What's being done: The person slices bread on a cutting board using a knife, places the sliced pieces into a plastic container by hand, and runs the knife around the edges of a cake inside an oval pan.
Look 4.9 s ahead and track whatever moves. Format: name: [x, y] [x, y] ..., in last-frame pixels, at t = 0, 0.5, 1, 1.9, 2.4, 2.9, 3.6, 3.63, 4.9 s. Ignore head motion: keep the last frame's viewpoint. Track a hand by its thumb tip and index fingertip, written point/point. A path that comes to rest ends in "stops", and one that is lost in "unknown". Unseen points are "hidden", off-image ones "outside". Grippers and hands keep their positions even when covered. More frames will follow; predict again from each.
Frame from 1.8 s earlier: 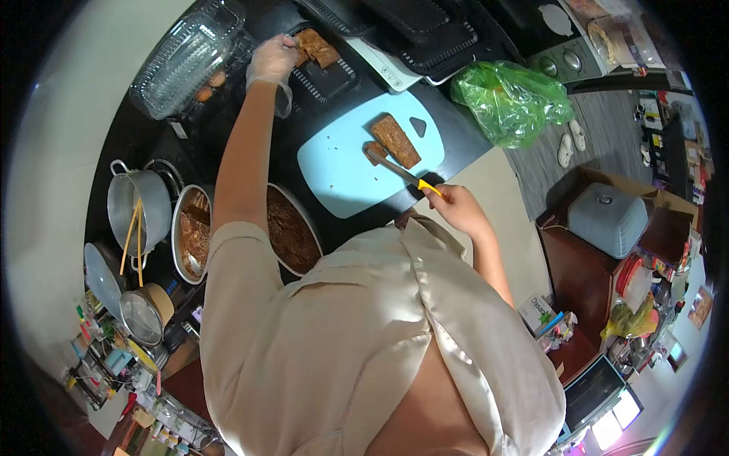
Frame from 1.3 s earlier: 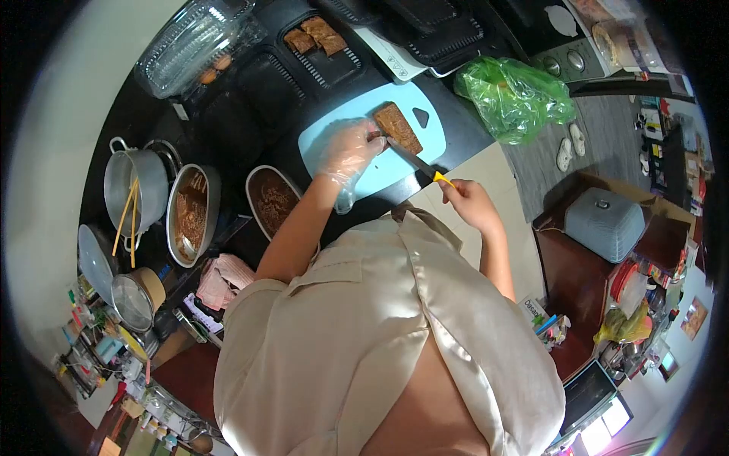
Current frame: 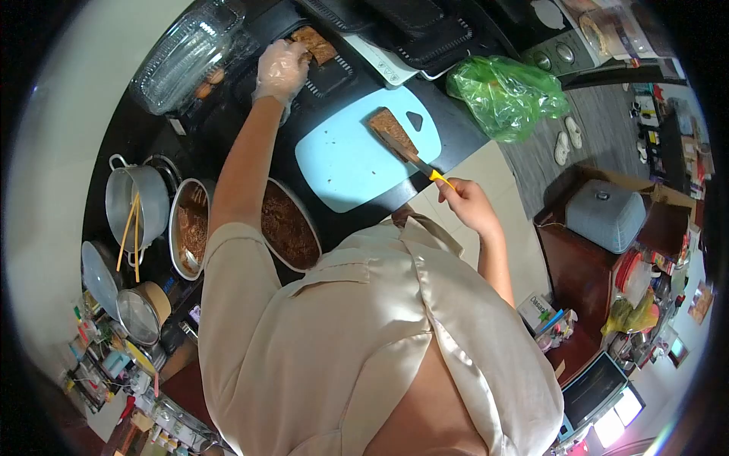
yellow-handled knife: [424, 168] [423, 162] [448, 158] [396, 161] [399, 165] [384, 163] [387, 177] [388, 178] [379, 178]
rectangular brown bread block: [393, 135] [393, 135] [401, 142] [372, 154] [376, 156] [377, 155] [372, 158] stops
small brown bread slice: [303, 55] [314, 71] [326, 89] stops
left hand: [305, 61]/[300, 49] [326, 84]/[323, 76] [389, 135]/[404, 124] [381, 162]/[370, 144] [379, 168]/[364, 150] [376, 166]/[365, 150] [372, 175]/[355, 156] [371, 174]/[355, 156] [364, 183]/[350, 163]
right hand: [439, 181]/[444, 201] [440, 180]/[445, 199] [455, 183]/[452, 197] [405, 180]/[415, 186] [409, 187]/[419, 194] [392, 183]/[403, 188] [398, 200]/[410, 209] [397, 199]/[409, 208] [388, 198]/[403, 205]

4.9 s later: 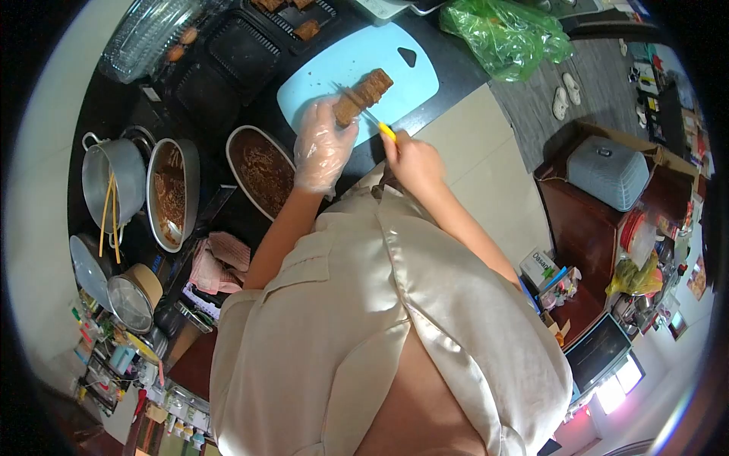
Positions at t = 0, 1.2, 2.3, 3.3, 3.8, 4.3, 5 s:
yellow-handled knife: [371, 117] [373, 134] [373, 130] [354, 127] [371, 141] [367, 129] [401, 113]
small brown bread slice: hidden hidden hidden hidden hidden [333, 129] outside
left hand: [355, 121]/[338, 100] [352, 125]/[333, 106] [335, 118]/[325, 113] [341, 114]/[333, 111] [332, 116]/[323, 110] [326, 120]/[321, 115] [326, 6]/outside
right hand: [382, 138]/[400, 146] [386, 155]/[399, 162] [386, 153]/[398, 161] [368, 147]/[383, 152] [384, 162]/[397, 166] [383, 150]/[394, 160] [413, 137]/[423, 157]

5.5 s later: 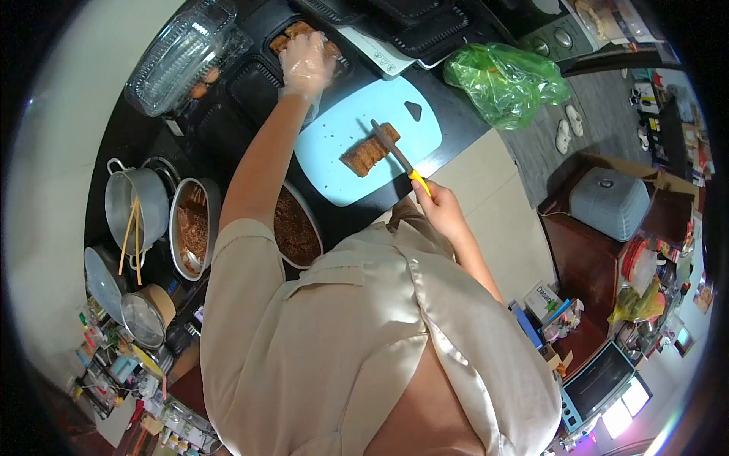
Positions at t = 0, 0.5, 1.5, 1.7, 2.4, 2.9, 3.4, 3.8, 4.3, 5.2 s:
yellow-handled knife: [403, 162] [399, 181] [403, 173] [405, 172] [401, 170] [402, 175] [402, 176] [402, 177] [403, 174] [412, 174]
small brown bread slice: hidden [361, 168] [327, 42] [344, 59] [341, 57] [338, 67] stops
small brown bread slice: hidden hidden hidden hidden hidden [365, 162] [315, 85] [346, 65] [343, 63] hidden
small brown bread slice: hidden hidden hidden hidden hidden hidden hidden [364, 153] [364, 153] [329, 127]
left hand: [335, 55]/[319, 37] [359, 154]/[348, 153] [329, 47]/[324, 36] [342, 60]/[342, 52] [345, 60]/[343, 50] [361, 149]/[345, 153] [321, 99]/[311, 87] [349, 67]/[349, 58] [346, 67]/[344, 56] [329, 126]/[323, 112]
right hand: [414, 184]/[422, 201] [416, 200]/[423, 214] [419, 194]/[425, 210] [420, 192]/[426, 210] [416, 190]/[424, 209] [418, 194]/[425, 207] [420, 194]/[423, 207] [419, 198]/[423, 213] [418, 193]/[423, 207] [431, 193]/[441, 211]

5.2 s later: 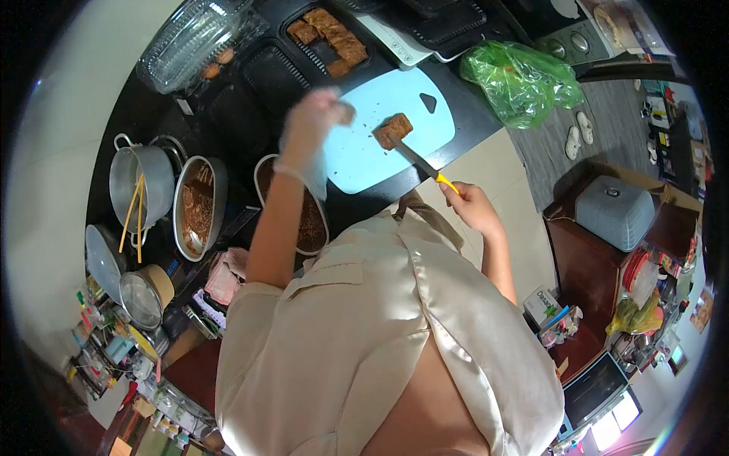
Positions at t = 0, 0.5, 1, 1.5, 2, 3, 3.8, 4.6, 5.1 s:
yellow-handled knife: [424, 165] [424, 161] [432, 156] [426, 165] [430, 159] [433, 156] [430, 158] [442, 156] [440, 148]
small brown bread slice: [343, 113] [318, 37] [312, 38] stops
small brown bread slice: hidden hidden hidden [386, 137] [350, 115] [319, 49] stops
small brown bread slice: hidden hidden hidden hidden hidden [393, 135] [325, 50] [326, 57] [326, 57]
left hand: [343, 112]/[337, 98] [326, 39]/[324, 26] [318, 32]/[307, 28] [368, 85]/[356, 88] [350, 109]/[343, 105] [393, 124]/[385, 106] [322, 53]/[316, 45] [396, 123]/[393, 112] [397, 132]/[393, 119]
right hand: [441, 186]/[450, 204] [440, 183]/[449, 205] [445, 178]/[453, 200] [440, 185]/[451, 202] [447, 179]/[454, 199] [448, 174]/[456, 198] [443, 175]/[451, 198] [454, 174]/[457, 199] [452, 166]/[456, 191]

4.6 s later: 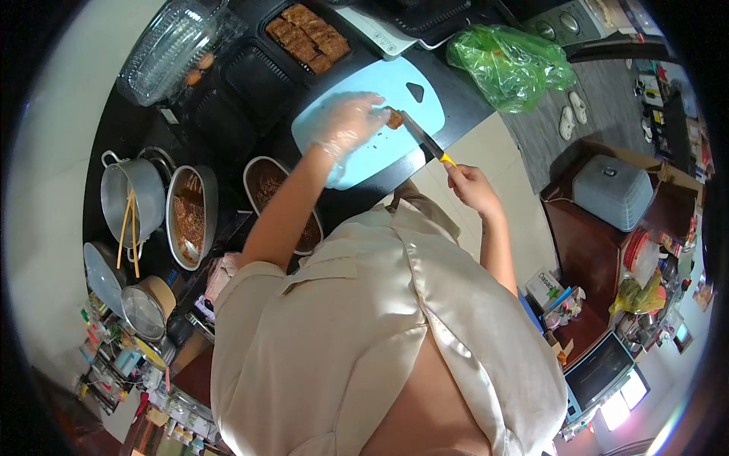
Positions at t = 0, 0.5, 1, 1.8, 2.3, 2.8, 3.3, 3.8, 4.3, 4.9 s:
yellow-handled knife: [433, 146] [430, 138] [428, 130] [389, 110] [376, 132] [350, 154] [355, 150] [365, 142] [431, 135] [411, 111]
small brown bread slice: [393, 119] [387, 121] [307, 59] hidden hidden hidden hidden hidden hidden hidden
large dark brown bread chunk: [188, 219] [188, 219] [188, 219] [188, 219] [186, 212] [185, 209] [184, 220] [216, 189] [343, 82] [367, 109]
left hand: [383, 115]/[380, 104] [384, 125]/[380, 111] [310, 54]/[305, 53] [249, 177]/[253, 168] [193, 221]/[179, 228] [188, 225]/[183, 216] [168, 241]/[168, 225] [192, 217]/[193, 183] [350, 97]/[342, 73] [360, 110]/[334, 102]
right hand: [446, 163]/[451, 188] [444, 155]/[450, 180] [442, 149]/[447, 174] [406, 127]/[417, 151] [392, 151]/[402, 174] [364, 174]/[379, 193] [372, 168]/[384, 191] [382, 162]/[393, 185] [442, 156]/[441, 183] [418, 128]/[424, 152]

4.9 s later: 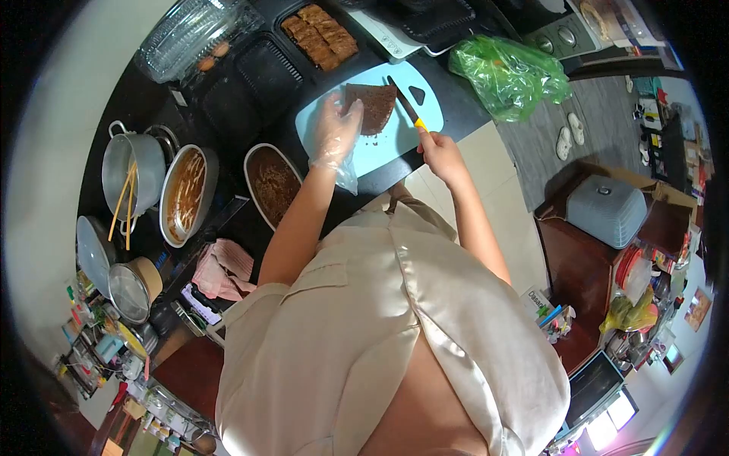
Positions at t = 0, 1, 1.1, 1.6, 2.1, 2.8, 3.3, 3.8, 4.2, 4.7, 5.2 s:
yellow-handled knife: [411, 112] [381, 105] [389, 116] [395, 136] [400, 145] [410, 149] [403, 144] [393, 144] [389, 139] [389, 146] [383, 143]
large dark brown bread chunk: [369, 107] [375, 107] [376, 109] [377, 111] [368, 116] [366, 126] [359, 125] [364, 124] stops
left hand: [362, 106]/[339, 97] [372, 108]/[351, 110] [370, 106]/[350, 109] [373, 110]/[351, 110] [357, 116]/[342, 113] [361, 131]/[357, 107] [358, 141]/[350, 123] [370, 136]/[360, 116] stops
right hand: [417, 128]/[421, 152] [386, 121]/[400, 135] [396, 134]/[409, 149] [399, 158]/[410, 171] [405, 164]/[415, 175] [418, 168]/[425, 182] [408, 162]/[416, 177] [400, 164]/[412, 177] [395, 158]/[407, 170] [397, 168]/[407, 180] [386, 159]/[399, 169]

